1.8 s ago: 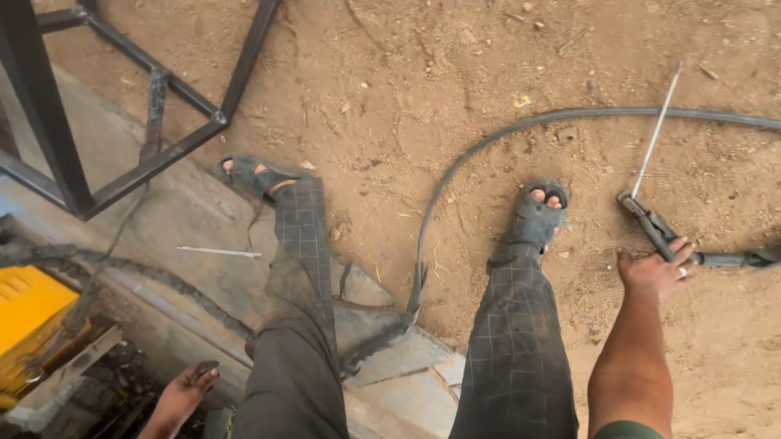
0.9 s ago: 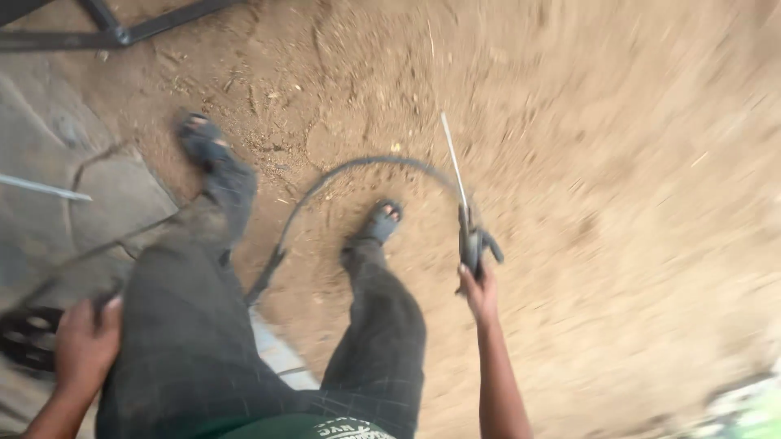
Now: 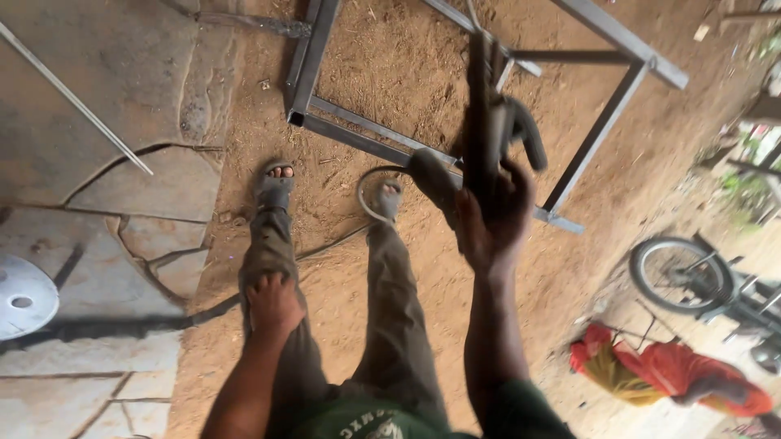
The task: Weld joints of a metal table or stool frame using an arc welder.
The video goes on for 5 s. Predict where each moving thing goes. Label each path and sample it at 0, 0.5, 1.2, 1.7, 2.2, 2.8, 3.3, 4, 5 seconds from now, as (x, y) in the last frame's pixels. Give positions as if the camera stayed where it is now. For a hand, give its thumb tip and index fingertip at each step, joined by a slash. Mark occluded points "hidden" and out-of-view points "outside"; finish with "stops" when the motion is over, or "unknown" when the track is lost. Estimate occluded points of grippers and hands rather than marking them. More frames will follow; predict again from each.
black electrode holder with welding rod and cable: (486, 128) (414, 90) (401, 70) (401, 69) (395, 65) (399, 66) (437, 66) (416, 100) (402, 75)
left hand: (298, 306)/(290, 287) (303, 310)/(295, 296) (306, 314)/(296, 302) (308, 318)/(297, 302) (310, 316)/(302, 303) (310, 316)/(303, 303) (312, 319)/(303, 307) stops
right hand: (464, 194)/(503, 162) (411, 150)/(436, 103) (398, 127)/(420, 78) (397, 126)/(420, 79) (394, 124)/(413, 78) (398, 126)/(416, 77) (426, 126)/(456, 80) (407, 152)/(436, 111) (399, 135)/(421, 88)

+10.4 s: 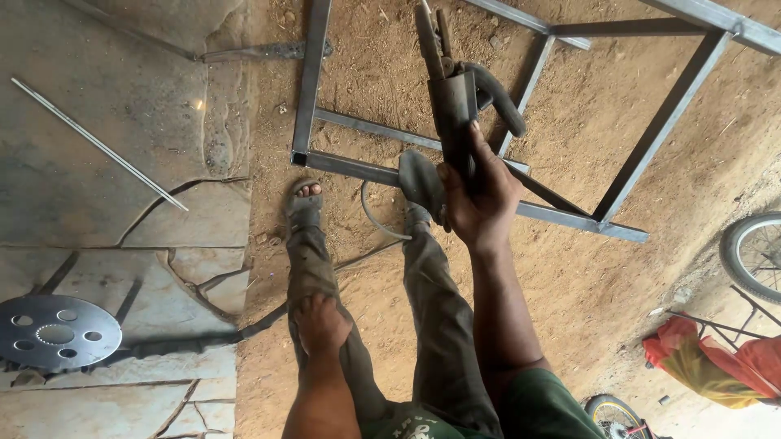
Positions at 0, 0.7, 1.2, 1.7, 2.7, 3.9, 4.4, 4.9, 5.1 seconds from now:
black electrode holder with welding rod and cable: (453, 104) (448, 99) (450, 101) (450, 96) (448, 98) (441, 91) (434, 84) (437, 86) (447, 88)
right hand: (446, 163)/(476, 124) (444, 161)/(470, 120) (444, 161)/(472, 122) (445, 157)/(470, 116) (443, 158)/(470, 118) (436, 152)/(464, 112) (431, 145)/(456, 104) (432, 148)/(458, 106) (440, 147)/(463, 106)

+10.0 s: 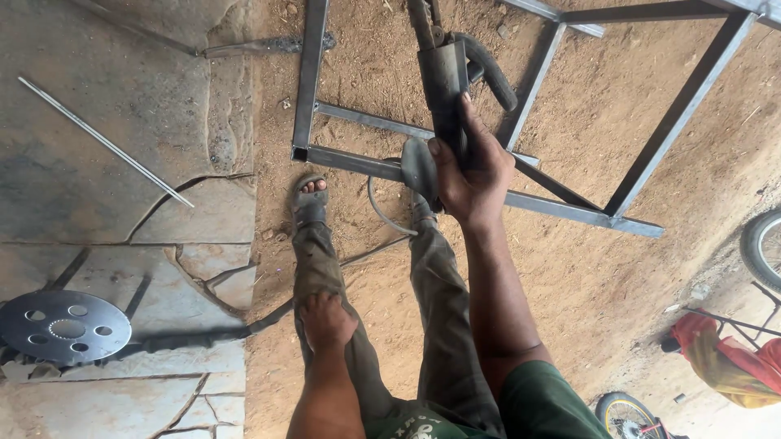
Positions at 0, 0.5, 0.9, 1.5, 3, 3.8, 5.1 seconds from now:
black electrode holder with welding rod and cable: (444, 77) (442, 78) (444, 80) (439, 80) (436, 237) (388, 229) (391, 229)
left hand: (344, 312)/(338, 301) (351, 317)/(339, 304) (345, 313)/(338, 302) (347, 316)/(339, 307) (371, 319)/(358, 310) (374, 318)/(369, 313) (376, 319)/(373, 316)
right hand: (437, 138)/(464, 97) (435, 140)/(463, 98) (438, 142)/(466, 101) (434, 142)/(459, 97) (454, 280)/(461, 247) (409, 266)/(413, 236) (412, 266)/(418, 235)

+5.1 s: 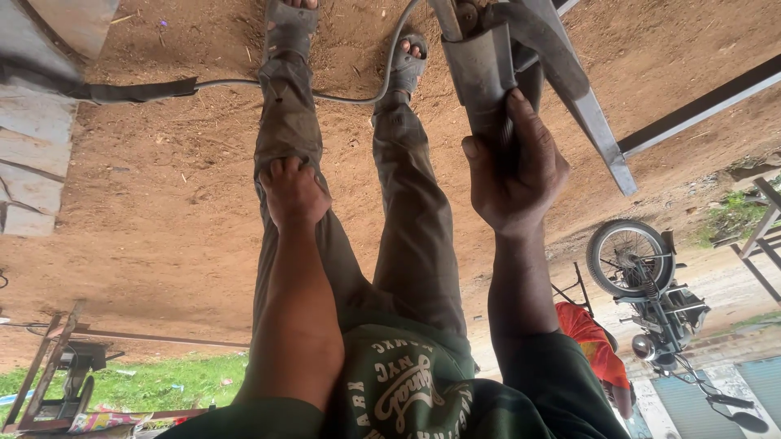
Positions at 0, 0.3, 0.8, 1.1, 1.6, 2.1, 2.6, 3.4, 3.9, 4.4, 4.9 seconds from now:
black electrode holder with welding rod and cable: (480, 68) (476, 57) (500, 72) (485, 71) (483, 69) (490, 79) (478, 70) (497, 69) (486, 68) (505, 74) (494, 62)
right hand: (472, 137)/(521, 97) (471, 128)/(514, 86) (484, 148)/(540, 106) (477, 142)/(524, 101) (478, 139)/(522, 96) (479, 146)/(528, 109) (473, 137)/(516, 96) (485, 142)/(535, 100) (480, 137)/(520, 91) (486, 147)/(541, 107) (483, 135)/(529, 95)

